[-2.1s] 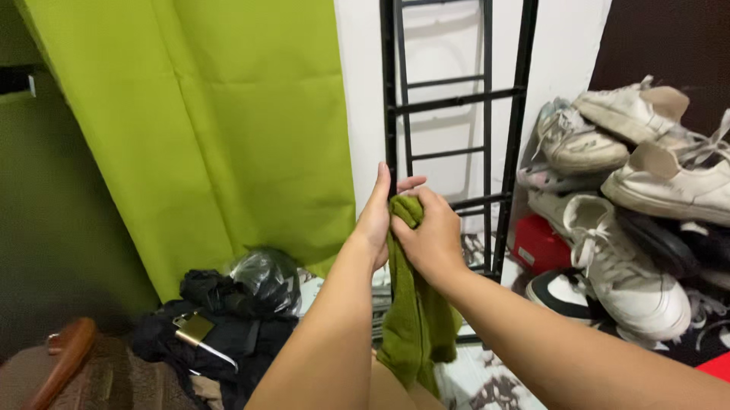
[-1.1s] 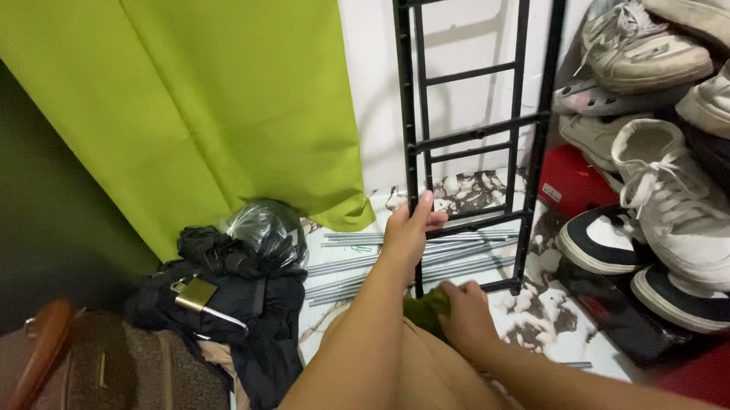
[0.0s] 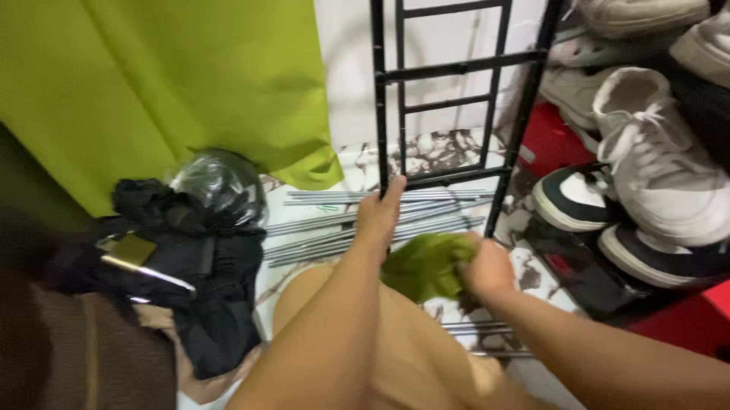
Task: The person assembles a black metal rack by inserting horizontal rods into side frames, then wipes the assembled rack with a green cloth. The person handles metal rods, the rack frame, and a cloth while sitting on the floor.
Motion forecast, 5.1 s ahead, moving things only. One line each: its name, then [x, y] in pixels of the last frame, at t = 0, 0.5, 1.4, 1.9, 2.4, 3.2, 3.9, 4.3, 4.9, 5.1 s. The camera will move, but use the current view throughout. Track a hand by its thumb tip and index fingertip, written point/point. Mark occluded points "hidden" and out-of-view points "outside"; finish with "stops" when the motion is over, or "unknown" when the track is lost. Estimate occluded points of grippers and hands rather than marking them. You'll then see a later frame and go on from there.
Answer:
green cloth: [429, 264] [418, 270] [403, 273] [400, 280] [450, 277] [447, 267] [443, 268] [447, 271] [510, 244] [478, 182]
black arched rack side frame: [459, 80] [452, 96] [437, 124] [437, 134] [441, 135] [430, 135] [435, 132] [442, 112] [429, 10] outside
left hand: [402, 181]/[399, 214] [397, 182]/[394, 214] [403, 175]/[400, 206] [401, 177]/[397, 206] [398, 178]/[396, 204] [399, 175]/[395, 204] [401, 178]/[395, 205] [400, 181]/[394, 206] [379, 174]/[388, 176] [339, 131]/[350, 133]
right hand: [457, 265]/[459, 247] [442, 271]/[439, 244] [421, 304]/[414, 253] [424, 296]/[409, 255] [483, 277]/[483, 245] [492, 246]/[506, 234] [482, 240]/[481, 231] [481, 253]/[487, 253] [513, 159]/[502, 135] [470, 118]/[449, 87]

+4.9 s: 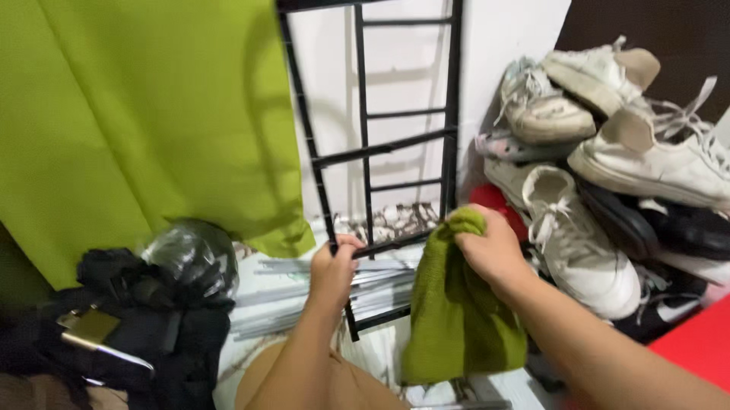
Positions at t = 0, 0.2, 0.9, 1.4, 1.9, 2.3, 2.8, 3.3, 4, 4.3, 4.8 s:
green cloth: [456, 307] [430, 256] [374, 173] [448, 193] [438, 188] [432, 192] [437, 205] [420, 230] [465, 111] outside outside
black arched rack side frame: [382, 148] [330, 78] outside [334, 13] [352, 90] [363, 107] [517, 56] stops
black arched rack side frame: [405, 113] [405, 113] [411, 51] [538, 2] [498, 43] [492, 52] [502, 35] outside [483, 94] [485, 83] [488, 82]
left hand: [351, 245]/[359, 246] [318, 210]/[327, 212] [319, 140]/[332, 151] [378, 132]/[383, 139] [393, 168]/[388, 170] [402, 185]/[395, 186] [409, 42]/[434, 70] outside outside outside outside
right hand: [457, 237]/[448, 217] [421, 205]/[406, 179] [373, 129]/[360, 121] [452, 138]/[438, 127] [441, 138]/[430, 126] [433, 143]/[426, 131] [429, 151]/[426, 136] [417, 170]/[408, 146] outside outside outside

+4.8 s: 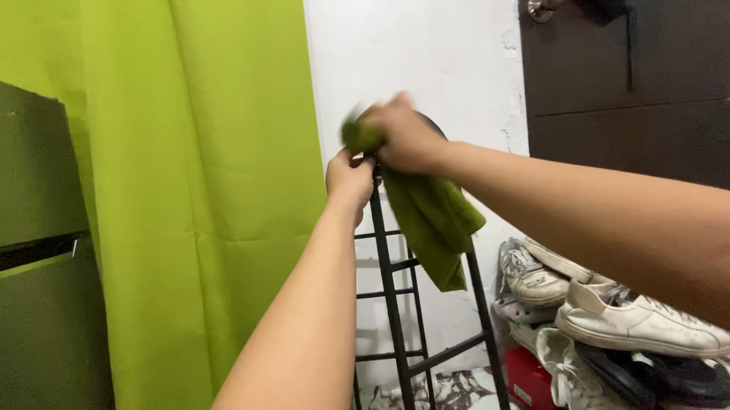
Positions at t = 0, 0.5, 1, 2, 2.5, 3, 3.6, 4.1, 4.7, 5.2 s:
green cloth: [428, 205] [415, 187] [418, 192] [420, 214] [404, 190] [442, 226] [439, 224] [392, 211] [415, 271] [425, 301]
black arched rack side frame: [431, 268] [415, 265] [409, 265] [416, 267] [404, 260] [426, 256] [433, 249] [441, 246] [439, 250] [438, 255]
left hand: [370, 160]/[368, 151] [353, 144]/[354, 144] [362, 128]/[363, 133] [335, 133]/[371, 165] [322, 153]/[350, 188] [358, 176]/[366, 182] [372, 169]/[381, 185] [381, 209]/[393, 199] [386, 221]/[388, 209] [378, 235]/[391, 231]
right hand: [388, 144]/[362, 128] [403, 117]/[390, 98] [417, 132]/[420, 117] [363, 156]/[342, 149] [390, 134]/[396, 125] [448, 165]/[457, 162] [438, 169]/[422, 147] [403, 210]/[390, 165] [393, 205]/[379, 180] [415, 279]/[401, 259]

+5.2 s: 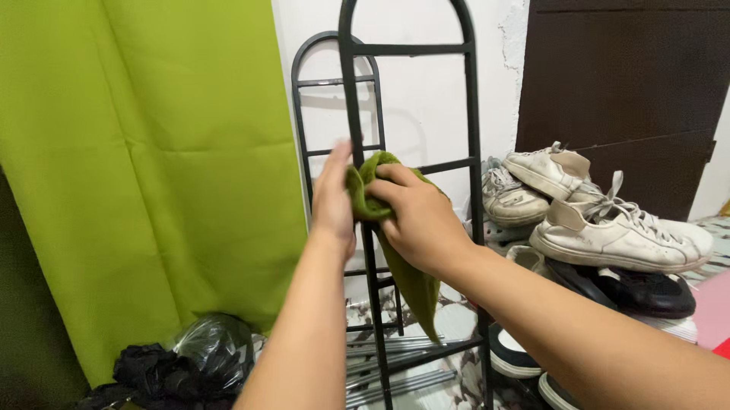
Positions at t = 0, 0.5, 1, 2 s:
green cloth: [399, 239] [403, 235] [462, 229] [467, 212]
left hand: [342, 155]/[360, 150] [342, 147]/[362, 161] [359, 140]/[365, 160] [361, 133]/[366, 154]
right hand: [388, 213]/[371, 188] [420, 208]/[391, 180] [474, 182]/[460, 161] [464, 139]/[465, 136]

